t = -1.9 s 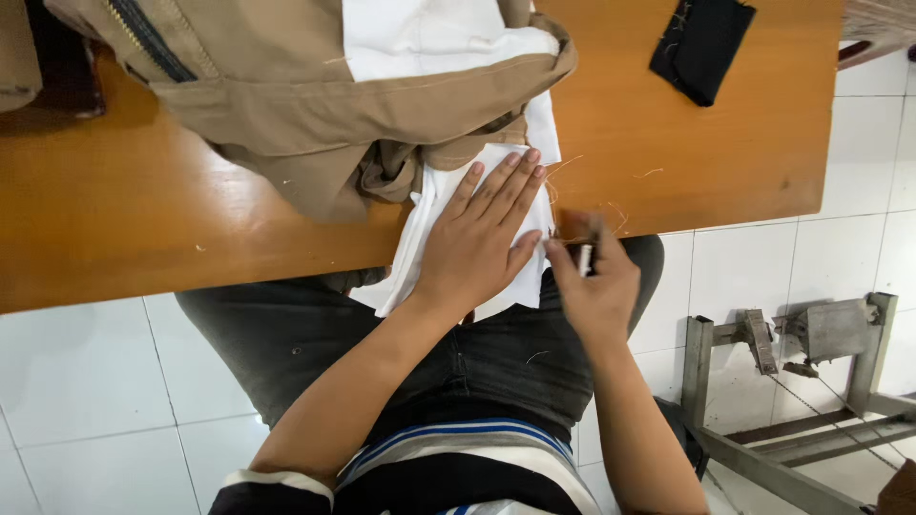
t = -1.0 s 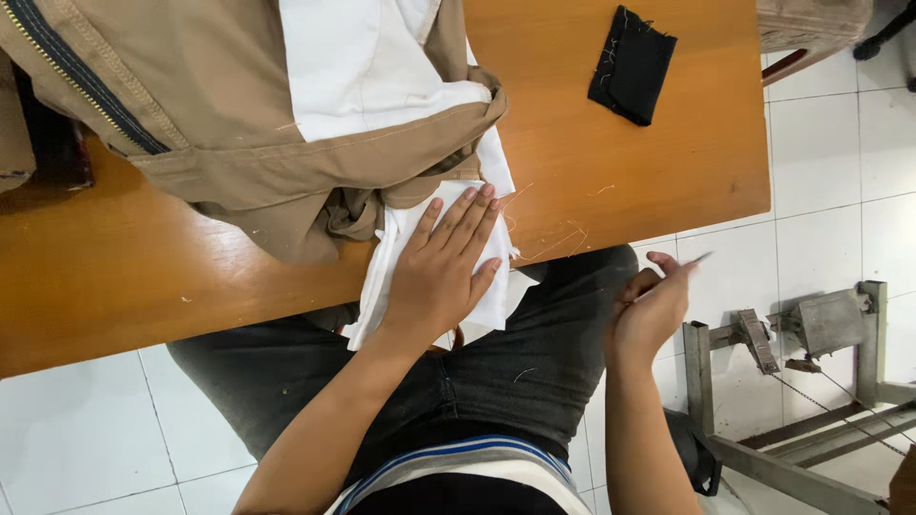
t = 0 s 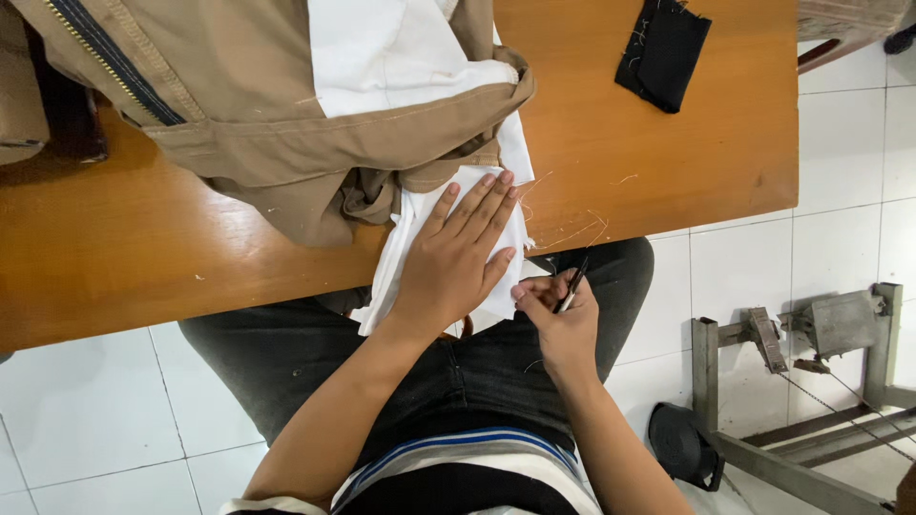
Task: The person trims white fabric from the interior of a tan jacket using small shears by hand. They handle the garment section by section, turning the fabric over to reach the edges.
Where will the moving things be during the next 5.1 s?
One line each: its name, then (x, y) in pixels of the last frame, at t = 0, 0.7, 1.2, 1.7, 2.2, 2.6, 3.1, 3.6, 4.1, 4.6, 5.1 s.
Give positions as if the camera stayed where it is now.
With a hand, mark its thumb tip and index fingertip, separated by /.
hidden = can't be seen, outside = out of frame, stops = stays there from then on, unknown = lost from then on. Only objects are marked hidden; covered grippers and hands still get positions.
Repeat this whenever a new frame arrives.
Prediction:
small black thread shears: (572, 286) (578, 328) (554, 299) (530, 270) stops
right hand: (514, 287)/(556, 292) (540, 330)/(562, 336) (557, 286)/(538, 297) (538, 264)/(517, 290) (536, 261)/(517, 291) (534, 259)/(518, 289) (534, 262)/(520, 289) (533, 264)/(523, 288) (536, 259)/(520, 287) stops

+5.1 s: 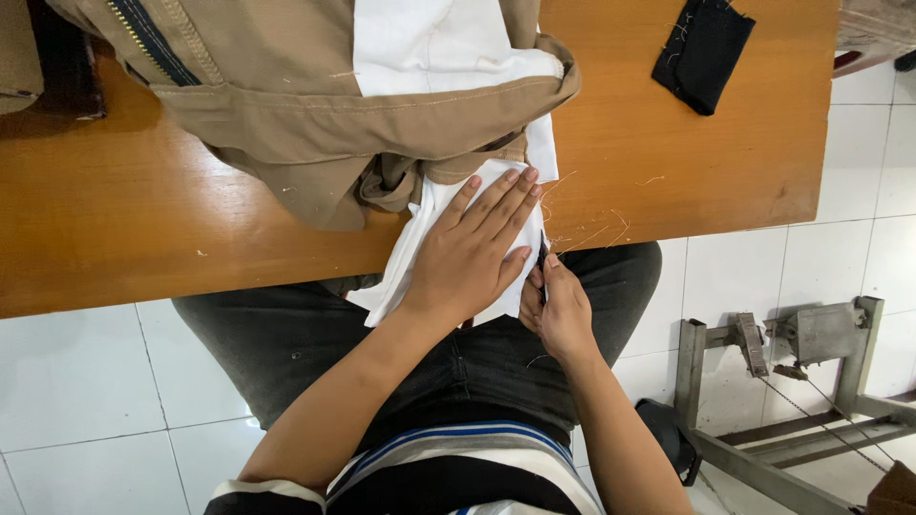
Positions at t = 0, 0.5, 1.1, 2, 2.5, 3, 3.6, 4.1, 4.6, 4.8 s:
tan jacket with white lining: (372, 113) (370, 112) (371, 112) (370, 110) (371, 111) (372, 110) (360, 105) (354, 80) (351, 61) (357, 54)
small black thread shears: (544, 262) (541, 265) (544, 262) (543, 259) (543, 259) (542, 259) (566, 246) (595, 267) (564, 262) (594, 267)
left hand: (530, 246)/(541, 186) (530, 245)/(541, 186) (529, 245)/(542, 186) (529, 246)/(542, 187) (530, 246)/(543, 187) (529, 245)/(542, 186) (525, 259)/(539, 201) (517, 264)/(530, 205) (513, 264)/(529, 208) (508, 264)/(527, 210)
right hand: (554, 254)/(535, 281) (553, 259)/(536, 286) (552, 251)/(537, 282) (551, 252)/(537, 283) (553, 251)/(535, 281) (558, 252)/(537, 286) (536, 243)/(543, 236) (577, 256)/(574, 264) (550, 261)/(555, 261) (575, 267)/(580, 275)

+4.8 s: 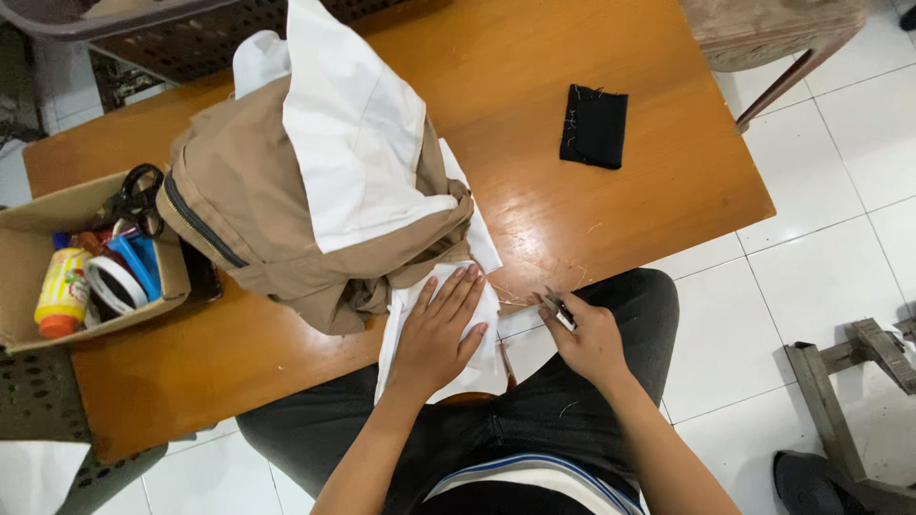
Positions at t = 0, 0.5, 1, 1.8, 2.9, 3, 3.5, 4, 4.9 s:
tan jacket with white lining: (341, 217) (334, 218) (334, 223) (332, 226) (332, 238) (331, 239) (334, 249) (335, 257) (336, 264)
small black thread shears: (560, 308) (659, 306) (517, 324) (526, 343) (545, 420) (539, 422) (563, 432) (562, 399) (530, 436)
left hand: (485, 322)/(484, 278) (447, 337)/(451, 306) (441, 389)/(444, 375) (452, 384)/(448, 359) (466, 418)/(466, 383) (495, 424)/(492, 398) (485, 405)/(473, 384) (487, 407)/(480, 378) (502, 411)/(494, 403)
right hand: (545, 311)/(550, 317) (654, 283)/(639, 286) (486, 327)/(494, 334) (493, 345)/(501, 351) (512, 427)/(522, 433) (510, 426)/(518, 432) (542, 433)/(545, 443) (565, 388)/(552, 415) (529, 416)/(521, 449)

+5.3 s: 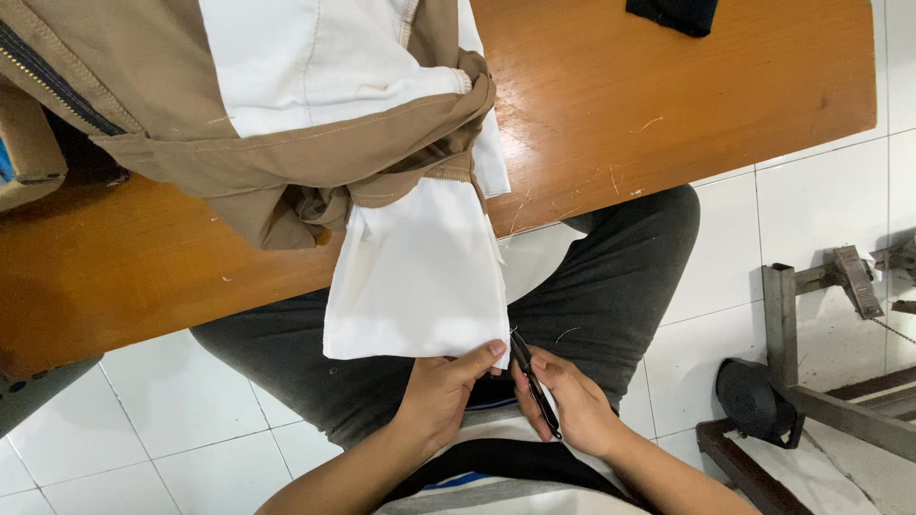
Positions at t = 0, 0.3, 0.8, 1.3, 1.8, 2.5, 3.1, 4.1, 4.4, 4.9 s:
tan jacket with white lining: (286, 146) (287, 148) (287, 146) (291, 143) (294, 145) (294, 146) (286, 136) (273, 112) stops
small black thread shears: (534, 381) (533, 380) (549, 367) (527, 324) (513, 334) (512, 331) (542, 305) (510, 273) stops
left hand: (500, 346)/(489, 338) (502, 345)/(495, 348) (500, 346)/(492, 331) (497, 347)/(484, 337) (500, 347)/(486, 343) (502, 346)/(496, 346) (518, 413)/(510, 371) (500, 241)/(496, 179) stops
right hand: (531, 357)/(522, 393) (530, 353)/(522, 393) (551, 345)/(536, 378) (539, 297)/(510, 335) (513, 310)/(501, 357) (514, 308)/(501, 348) (506, 314)/(518, 319) (518, 276)/(501, 301) (514, 273)/(494, 301) (514, 272)/(492, 304)

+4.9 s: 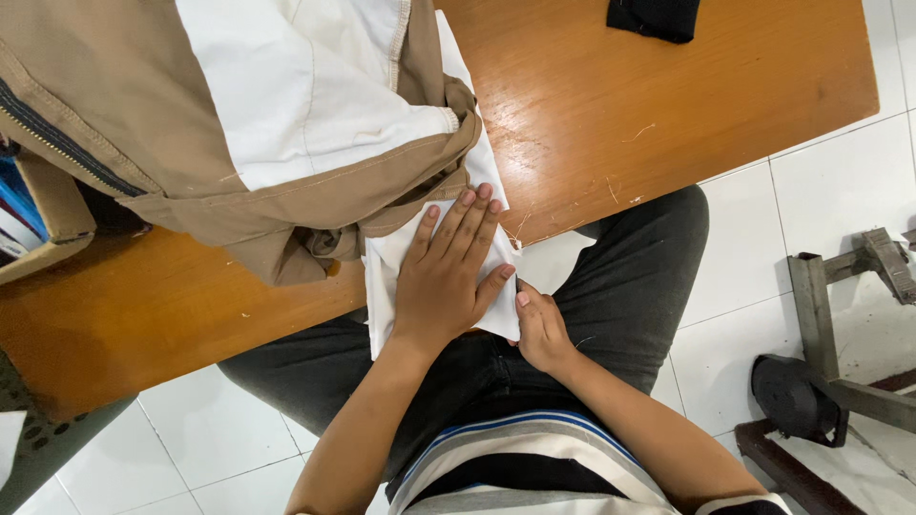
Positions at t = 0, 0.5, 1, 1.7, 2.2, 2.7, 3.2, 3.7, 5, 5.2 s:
tan jacket with white lining: (286, 160) (286, 160) (287, 161) (287, 168) (284, 169) (304, 180) (317, 183) (321, 183) (315, 186) (314, 186)
small black thread shears: (518, 290) (523, 300) (523, 288) (524, 283) (522, 278) (525, 277) (517, 282) (521, 264) (516, 278) (516, 275)
left hand: (513, 263)/(499, 202) (515, 264)/(499, 201) (508, 261)/(500, 202) (508, 261)/(501, 202) (480, 255)/(493, 220) (500, 237)/(506, 215) (486, 236)/(487, 199) stops
right hand: (526, 289)/(506, 322) (532, 291)/(508, 329) (536, 284)/(521, 315) (536, 277)/(522, 310) (530, 271)/(521, 308) (529, 267)/(521, 298) (525, 273)/(512, 307) stops

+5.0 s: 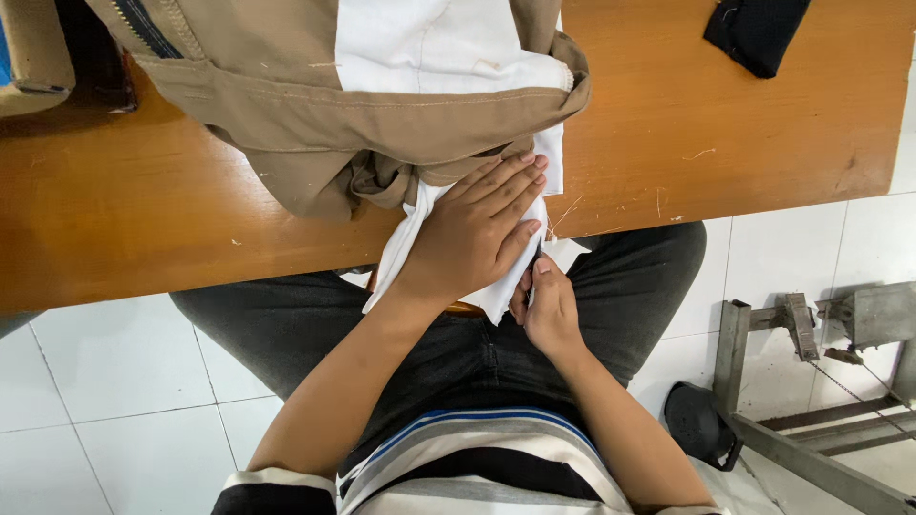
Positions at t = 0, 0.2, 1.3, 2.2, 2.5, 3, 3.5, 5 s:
small black thread shears: (535, 267) (536, 265) (534, 262) (539, 253) (542, 252) (545, 240) (572, 316) (573, 264)
left hand: (540, 223)/(548, 178) (540, 222)/(547, 177) (540, 223)/(549, 179) (542, 222)/(548, 177) (541, 222)/(549, 177) (541, 223)/(550, 178) (534, 224)/(550, 186) (530, 216)/(531, 203)
right hand: (544, 264)/(521, 292) (546, 261)/(522, 289) (541, 257)/(521, 288) (547, 250)/(524, 283) (550, 246)/(528, 275) (551, 241)/(532, 276) (572, 298)/(553, 315) (580, 265)/(561, 260)

